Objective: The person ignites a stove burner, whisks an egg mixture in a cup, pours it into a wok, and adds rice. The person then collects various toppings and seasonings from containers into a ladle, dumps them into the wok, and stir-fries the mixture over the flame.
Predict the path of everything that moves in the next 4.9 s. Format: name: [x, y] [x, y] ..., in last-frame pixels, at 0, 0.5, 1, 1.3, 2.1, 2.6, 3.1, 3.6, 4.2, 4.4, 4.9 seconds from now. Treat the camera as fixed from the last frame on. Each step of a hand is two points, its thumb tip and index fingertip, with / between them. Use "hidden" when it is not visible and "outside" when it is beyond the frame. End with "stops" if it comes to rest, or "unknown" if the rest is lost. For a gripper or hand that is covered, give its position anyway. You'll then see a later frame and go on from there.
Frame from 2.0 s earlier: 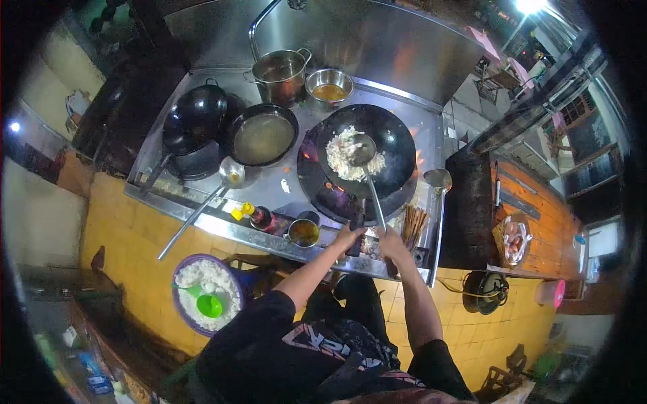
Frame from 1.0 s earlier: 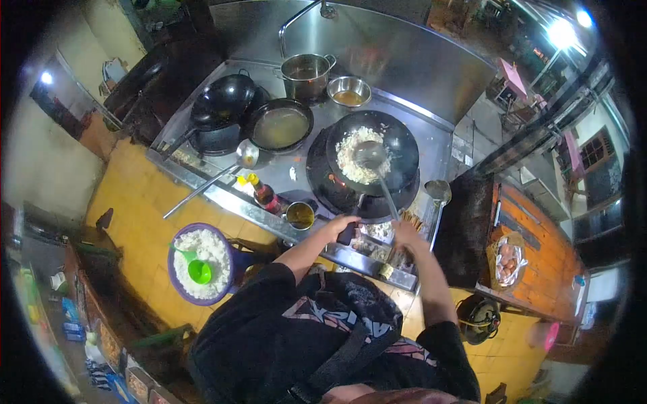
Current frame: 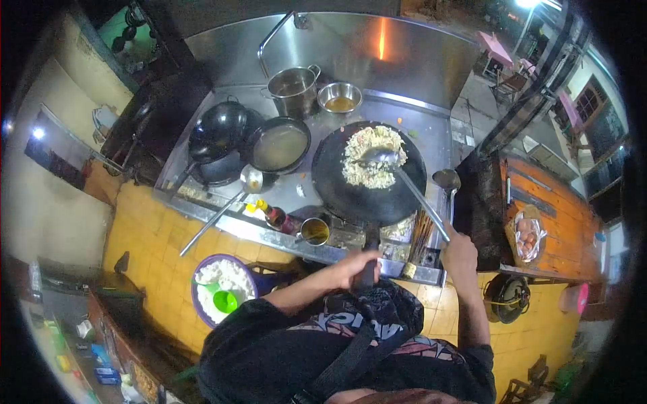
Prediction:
black wok with handle: [369, 175] [374, 157] [374, 156] [374, 156] [374, 156] hidden hidden hidden hidden hidden hidden
long-handled steel wok ladle: [408, 183] [384, 183] [390, 210] [444, 272] [494, 399] outside outside outside outside outside outside
left hand: [380, 251]/[379, 259] [365, 230]/[362, 232] [344, 271]/[340, 268] [423, 322]/[421, 324] outside outside/[490, 403] outside outside outside outside outside
right hand: [447, 243]/[446, 220] [389, 225]/[391, 222] [394, 250]/[391, 247] [421, 337]/[431, 325] outside outside outside outside outside outside outside

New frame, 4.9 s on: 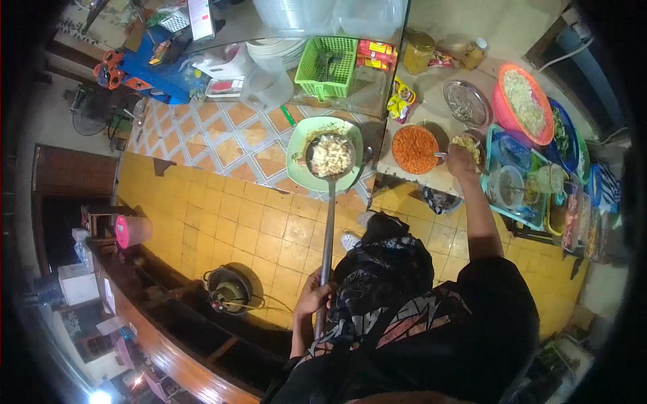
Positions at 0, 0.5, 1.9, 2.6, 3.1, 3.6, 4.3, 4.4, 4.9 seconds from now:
long-handled steel wok ladle: [331, 207] [361, 190] [378, 193] [401, 196] [461, 197] [479, 214] [496, 214] stops
small metal chili spoon: [440, 155] [431, 148] [428, 161] stops
small metal seasoning spoon: [522, 189] [522, 189] [522, 189] [507, 188] [511, 184] [511, 199] [519, 196] [516, 201] [523, 198]
left hand: [333, 285]/[331, 278] [361, 271]/[360, 259] [366, 266]/[369, 251] [376, 281]/[376, 272] [463, 277]/[458, 268] [479, 288]/[475, 280] [489, 287]/[482, 272] stops
right hand: [447, 155]/[453, 149] [441, 144]/[439, 141] [460, 157]/[455, 152] [514, 189]/[513, 184] [512, 191]/[511, 191] [514, 200]/[511, 200] [523, 195]/[519, 194] [519, 198]/[515, 198] [530, 196]/[525, 193]

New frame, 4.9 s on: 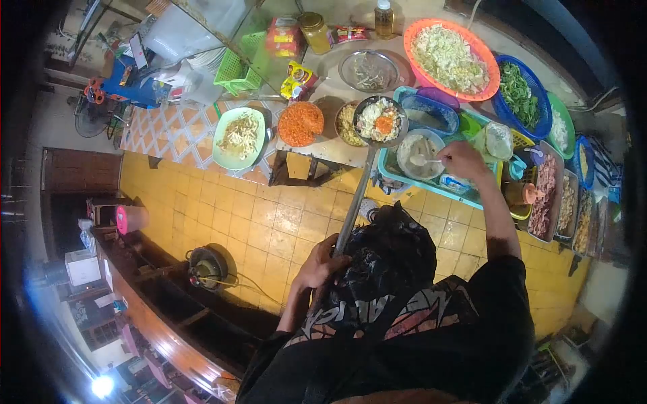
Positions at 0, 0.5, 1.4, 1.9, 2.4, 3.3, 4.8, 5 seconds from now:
long-handled steel wok ladle: [364, 179] [366, 180] [362, 186] [373, 184] [374, 171] [381, 172] [449, 218] [471, 196]
left hand: [349, 260]/[348, 243] [350, 261]/[351, 243] [347, 261]/[349, 242] [350, 263]/[354, 247] [349, 253]/[350, 244] [353, 255]/[355, 243] [401, 294]/[408, 274] [434, 282]/[437, 261]
right hand: [446, 160]/[441, 158] [429, 160]/[429, 158] [442, 168]/[439, 167] [446, 163]/[445, 161] [432, 172]/[430, 169] [455, 169]/[458, 162] [512, 207]/[519, 176] [518, 200]/[536, 176]

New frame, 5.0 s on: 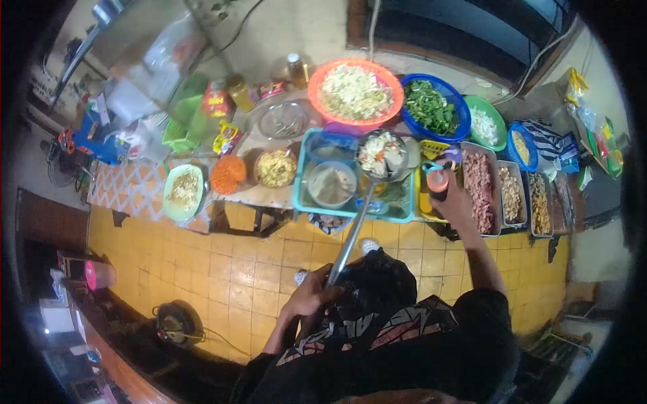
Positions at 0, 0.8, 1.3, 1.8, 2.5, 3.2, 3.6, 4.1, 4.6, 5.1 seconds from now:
long-handled steel wok ladle: [363, 205] [416, 177] [416, 183] [415, 183] [512, 170] [537, 201] [535, 204] [534, 210] [533, 205] [537, 210]
sauce bottle with orange cap: [438, 185] [446, 199] stops
sauce bottle with purple cap: [451, 158] [459, 134] [463, 124] [454, 152] [454, 164] stops
left hand: [342, 292]/[344, 273] [419, 255]/[411, 242] [413, 261]/[407, 242] [397, 263]/[396, 249] [502, 230]/[498, 222] [532, 241]/[528, 235] stops
right hand: [432, 201]/[447, 171] [454, 144]/[457, 124] [454, 127]/[443, 113] [447, 162]/[458, 141] [542, 215]/[543, 212] [543, 217]/[544, 208] [547, 214]/[547, 210] [543, 212]/[541, 206] [547, 214]/[548, 207] [553, 207]/[553, 200]

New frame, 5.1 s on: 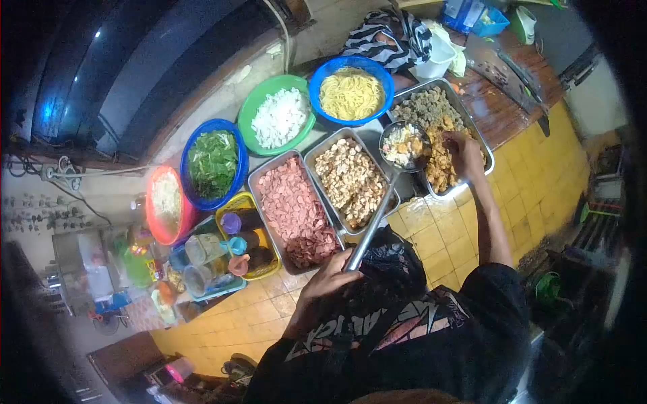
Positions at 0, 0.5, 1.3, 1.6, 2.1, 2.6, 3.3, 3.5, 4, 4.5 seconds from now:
long-handled steel wok ladle: [385, 198] [383, 194] [360, 186] [372, 183] [389, 188] [380, 203] [378, 180] [381, 162] [391, 150] [388, 167]
left hand: [361, 274]/[360, 262] [363, 274]/[361, 264] [361, 274]/[359, 254] [371, 273]/[370, 249] [380, 273]/[378, 255] [365, 287]/[362, 277] [383, 271]/[381, 252] [398, 253]/[390, 237] [412, 235]/[402, 223] [401, 252]/[395, 232]
right hand: [451, 145]/[444, 134] [446, 146]/[443, 141] [443, 108]/[443, 109] [436, 112]/[437, 110] [410, 133]/[409, 124] [407, 150]/[404, 135] [447, 113]/[439, 105] [446, 109]/[440, 102] [439, 112]/[435, 105] [432, 108]/[424, 99]

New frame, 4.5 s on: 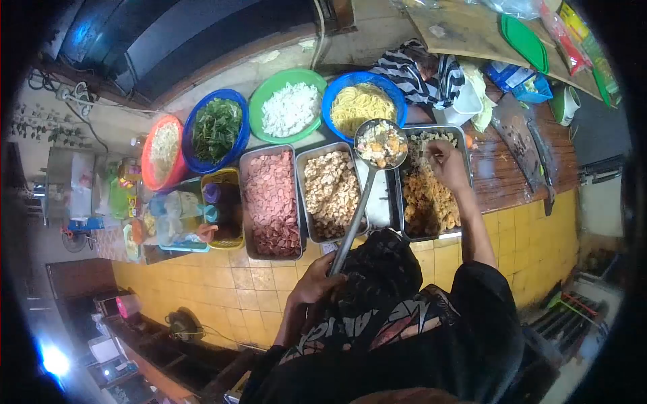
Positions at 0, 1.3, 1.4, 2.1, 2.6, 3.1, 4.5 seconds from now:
long-handled steel wok ladle: [364, 197] [373, 190] [372, 190] [377, 186] [380, 186] [362, 201] [261, 271]
left hand: [346, 278]/[348, 258] [351, 271]/[355, 251] [352, 271]/[355, 252] [358, 270]/[360, 247] [362, 272]/[363, 247] [351, 285]/[355, 268] [283, 330]/[284, 309]
right hand: [431, 156]/[428, 144] [444, 138]/[443, 132] [449, 144]/[445, 135] [458, 135]/[461, 132] [446, 139]/[448, 139] [450, 138]/[455, 133] [407, 175]/[408, 169]

